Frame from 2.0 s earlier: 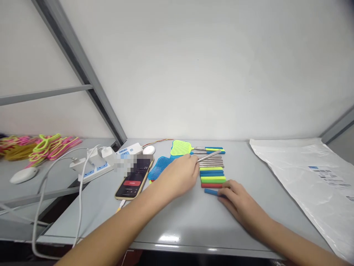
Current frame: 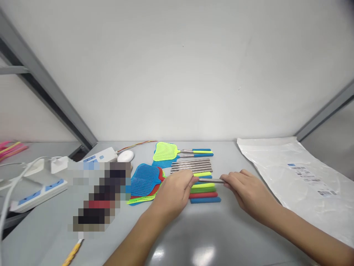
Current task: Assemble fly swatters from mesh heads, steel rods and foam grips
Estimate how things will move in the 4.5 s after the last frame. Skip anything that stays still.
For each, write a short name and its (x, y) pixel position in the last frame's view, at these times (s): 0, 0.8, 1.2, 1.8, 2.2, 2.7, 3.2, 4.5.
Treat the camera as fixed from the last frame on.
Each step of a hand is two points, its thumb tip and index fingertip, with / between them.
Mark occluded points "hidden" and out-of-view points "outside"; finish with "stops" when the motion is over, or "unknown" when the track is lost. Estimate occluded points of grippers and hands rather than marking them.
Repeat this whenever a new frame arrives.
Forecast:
steel rod: (210, 180) (191, 157) (190, 158) hidden hidden hidden hidden hidden
lime green mesh head: (165, 151) (165, 151) (165, 151) (165, 151) (165, 151) (164, 148) (196, 162) (174, 243)
steel rod: (188, 151) (188, 151) (188, 151) (188, 151) (188, 151) (187, 149) (233, 176) (229, 233)
lime green foam grip: (202, 152) (202, 152) (202, 152) hidden hidden hidden (245, 181) (263, 228)
left hand: (195, 178)/(189, 191) (205, 190)/(200, 174) (210, 189)/(196, 164) (212, 177)/(200, 162) (212, 176)/(202, 161) (211, 178)/(202, 163) (207, 211)/(202, 201) (174, 237)/(177, 219)
right hand: (227, 184)/(221, 182) (196, 159)/(194, 160) (196, 161)/(191, 161) (193, 155)/(193, 157) (192, 152)/(192, 152) (192, 148)/(191, 149) (236, 183)/(235, 177) (219, 238)/(218, 232)

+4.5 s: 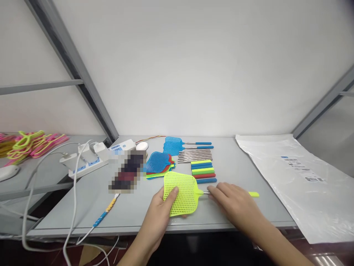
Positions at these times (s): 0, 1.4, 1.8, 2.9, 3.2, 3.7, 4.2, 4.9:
lime green mesh head: (181, 194) (162, 166) (158, 161) stops
steel rod: (220, 194) (185, 164) (177, 162) (196, 184) (195, 188) (199, 185) (209, 192) (191, 152)
lime green foam grip: (248, 194) (198, 161) (190, 158) (215, 181) (214, 187) (219, 183) (215, 184) (210, 185)
left hand: (181, 187)/(183, 184) (151, 163)/(147, 155) (158, 167)/(159, 159) (188, 183)/(189, 190) (185, 188)/(184, 196) (205, 186)/(208, 189) (215, 198)/(215, 196) (181, 154)/(176, 164)
right hand: (213, 196)/(213, 194) (181, 171)/(174, 174) (169, 164)/(169, 166) (205, 185)/(205, 183) (214, 189)/(214, 191) (218, 185)/(223, 190) (222, 191)/(227, 201) (213, 186)/(206, 190)

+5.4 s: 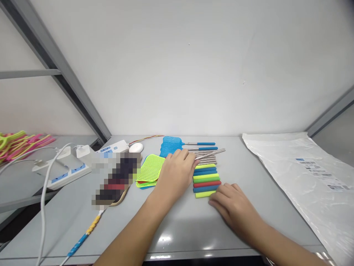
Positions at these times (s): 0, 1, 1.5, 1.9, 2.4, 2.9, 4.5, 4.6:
steel rod: (208, 154) (194, 148) (189, 150) hidden hidden hidden hidden hidden
lime green foam grip: (207, 194) (216, 198) stops
blue mesh head: (170, 149) (170, 149) (170, 149) (170, 149) (170, 149) (170, 149) (202, 183) (190, 201)
steel rod: (191, 149) hidden hidden hidden hidden hidden (244, 208) (238, 220)
blue foam grip: (208, 149) hidden hidden hidden hidden hidden hidden (289, 242)
left hand: (197, 160)/(193, 164) (217, 187)/(212, 166) (224, 203)/(214, 169) (220, 199)/(214, 171) (223, 205)/(217, 175) (225, 210)/(217, 175) (185, 183)/(189, 170) (174, 195)/(177, 188)
right hand: (215, 198)/(213, 203) (206, 147)/(205, 149) (197, 149)/(194, 150) (195, 152)/(191, 154) (198, 146)/(194, 147) (193, 147)/(194, 148) (240, 212)/(237, 212) (229, 221)/(221, 213)

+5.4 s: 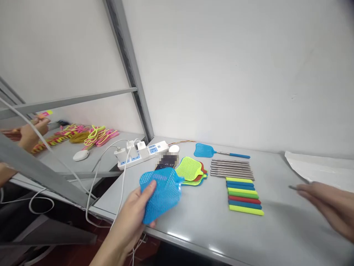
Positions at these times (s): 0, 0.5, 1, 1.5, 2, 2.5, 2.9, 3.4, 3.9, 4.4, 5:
blue mesh head: (160, 193) (201, 183) (189, 161) (194, 166) (189, 164) stops
steel rod: (247, 202) (229, 187) (211, 169) (210, 170) (230, 188) (234, 199) (262, 201) (254, 224) (237, 174) (241, 163) (248, 173)
blue foam grip: (300, 217) (270, 191) (265, 191) (261, 190) (257, 190) (265, 205) (300, 209) (288, 226) (327, 190) (247, 215) (252, 211)
left hand: (169, 185)/(170, 188) (199, 170)/(195, 161) (187, 153)/(181, 149) (194, 159)/(190, 160) (224, 188)/(222, 197) (233, 200)/(231, 204) (271, 204)/(270, 209) (267, 233)/(255, 236) (230, 177)/(219, 188) (235, 167)/(227, 171) (238, 176)/(236, 177)

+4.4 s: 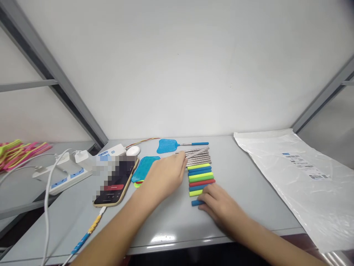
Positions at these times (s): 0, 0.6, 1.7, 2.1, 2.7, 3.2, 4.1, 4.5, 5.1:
steel rod: (194, 155) (201, 163) (199, 163) (198, 164) (187, 146) (186, 150) stops
blue foam grip: (201, 202) (204, 198) (199, 190) stops
left hand: (186, 160)/(183, 166) (192, 168)/(192, 169) (186, 166)/(187, 167) (183, 166)/(184, 171) (201, 183)/(198, 178) (207, 191)/(200, 184) (217, 208)/(214, 182) (212, 196)/(214, 182) (210, 188)/(211, 175)
right hand: (203, 204)/(201, 204) (201, 197)/(201, 198) (224, 167)/(222, 166) (221, 171)/(219, 169) (198, 145)/(199, 148) (197, 147)/(196, 150) (188, 145)/(189, 146) stops

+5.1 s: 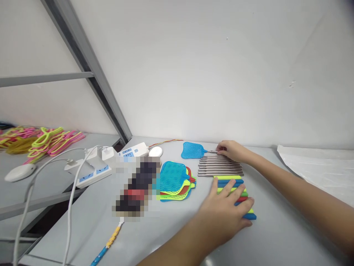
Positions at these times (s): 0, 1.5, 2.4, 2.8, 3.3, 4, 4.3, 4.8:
blue mesh head: (193, 151) (223, 227) (189, 207) (201, 234) (170, 179) (170, 178) (172, 176) (172, 176)
steel rod: (214, 151) (284, 249) (315, 238) outside (197, 188) (201, 187) (225, 207) (266, 230)
blue foam grip: hidden outside outside hidden hidden (228, 170) (258, 189) (302, 217)
left hand: (255, 223)/(254, 201) (214, 221)/(219, 213) (187, 208)/(184, 221) (186, 223)/(195, 226) (150, 210)/(152, 207) (181, 226)/(180, 194) (200, 233)/(200, 204) (241, 231)/(249, 233)
right hand: (219, 151)/(218, 153) (282, 258)/(273, 247) (316, 246)/(301, 229) (236, 259)/(219, 238) (191, 182)/(180, 179) (192, 190)/(185, 184) (213, 203)/(213, 206) (252, 216)/(243, 216)

